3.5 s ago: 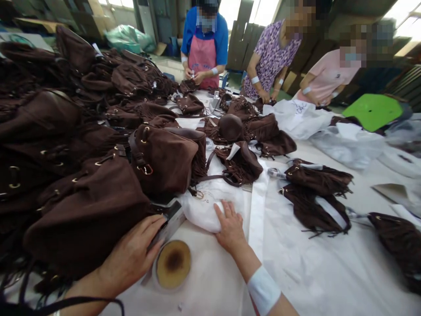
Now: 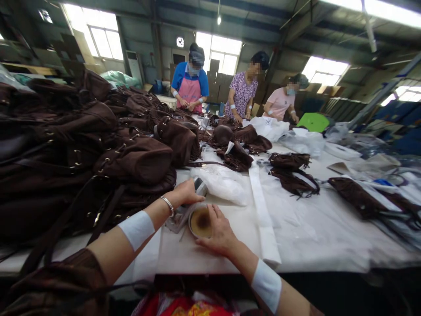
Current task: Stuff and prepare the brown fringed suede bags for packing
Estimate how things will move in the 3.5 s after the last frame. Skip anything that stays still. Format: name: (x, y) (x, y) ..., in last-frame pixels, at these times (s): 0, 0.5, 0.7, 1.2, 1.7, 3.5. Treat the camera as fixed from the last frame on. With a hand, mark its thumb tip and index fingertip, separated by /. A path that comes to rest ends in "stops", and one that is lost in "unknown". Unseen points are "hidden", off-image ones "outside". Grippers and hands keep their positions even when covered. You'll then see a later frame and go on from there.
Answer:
grey tape dispenser: (186, 204) (185, 203) (180, 199) (177, 180) (215, 217) (220, 206)
small round bowl with yellow sponge: (201, 222) (205, 219) (204, 217) (188, 206) hidden (185, 205)
crumpled white plastic bag: (222, 183) (222, 183) (222, 183) (222, 183) (222, 183) (200, 165)
left hand: (203, 199)/(194, 187) (197, 193)/(190, 186) (190, 189)/(182, 182) (191, 168)/(184, 166) (230, 200)/(220, 193) (188, 165)/(192, 167)
right hand: (199, 242)/(208, 205) (206, 234)/(214, 205) (205, 233)/(213, 204) (189, 218)/(198, 194) (232, 227)/(226, 217) (203, 178)/(202, 166)

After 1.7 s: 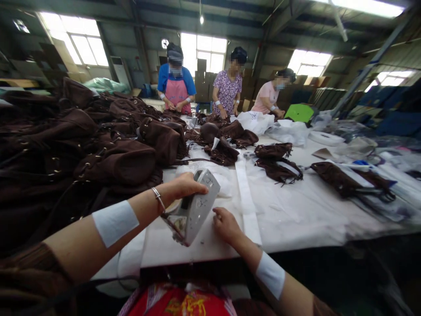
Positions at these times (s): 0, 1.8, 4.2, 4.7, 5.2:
grey tape dispenser: (194, 209) (206, 182) stops
crumpled white plastic bag: (217, 178) (185, 165) (178, 157) stops
left hand: (207, 192)/(200, 187) (174, 165)/(178, 166) (207, 157)/(204, 162) (211, 157)/(212, 156) (202, 149)/(206, 149)
right hand: (214, 218)/(209, 210) (189, 176)/(187, 165) unknown

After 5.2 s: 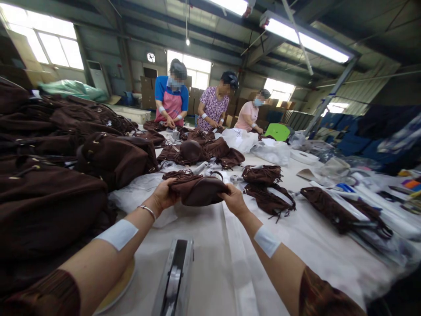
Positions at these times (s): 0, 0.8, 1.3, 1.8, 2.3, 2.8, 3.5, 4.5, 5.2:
small brown fringed suede bag: (199, 189) (197, 206) (195, 207) (191, 201) (195, 202) (195, 201) (194, 202) (193, 199) (190, 199)
left hand: (179, 180)/(185, 180) (190, 204)/(193, 204) (185, 209)/(187, 201) (183, 211)/(186, 215) (187, 217)/(199, 212) (193, 221)/(198, 215) (196, 217)/(200, 214) (187, 218)/(200, 216) (185, 218)/(197, 222)
right hand: (219, 192)/(220, 190) (214, 208)/(205, 202) (212, 213)/(207, 201) (210, 215)/(199, 209) (221, 215)/(215, 205) (219, 219)/(217, 209) (206, 214)/(200, 210) (203, 224)/(199, 213) (204, 226)/(204, 216)

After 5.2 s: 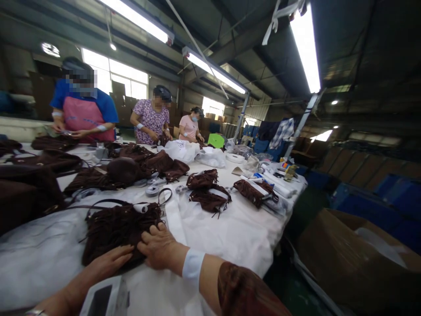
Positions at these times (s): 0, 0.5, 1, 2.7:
right hand: (143, 258)/(142, 246) (171, 239)/(175, 232) (123, 253)/(122, 248) (119, 247)/(111, 239)

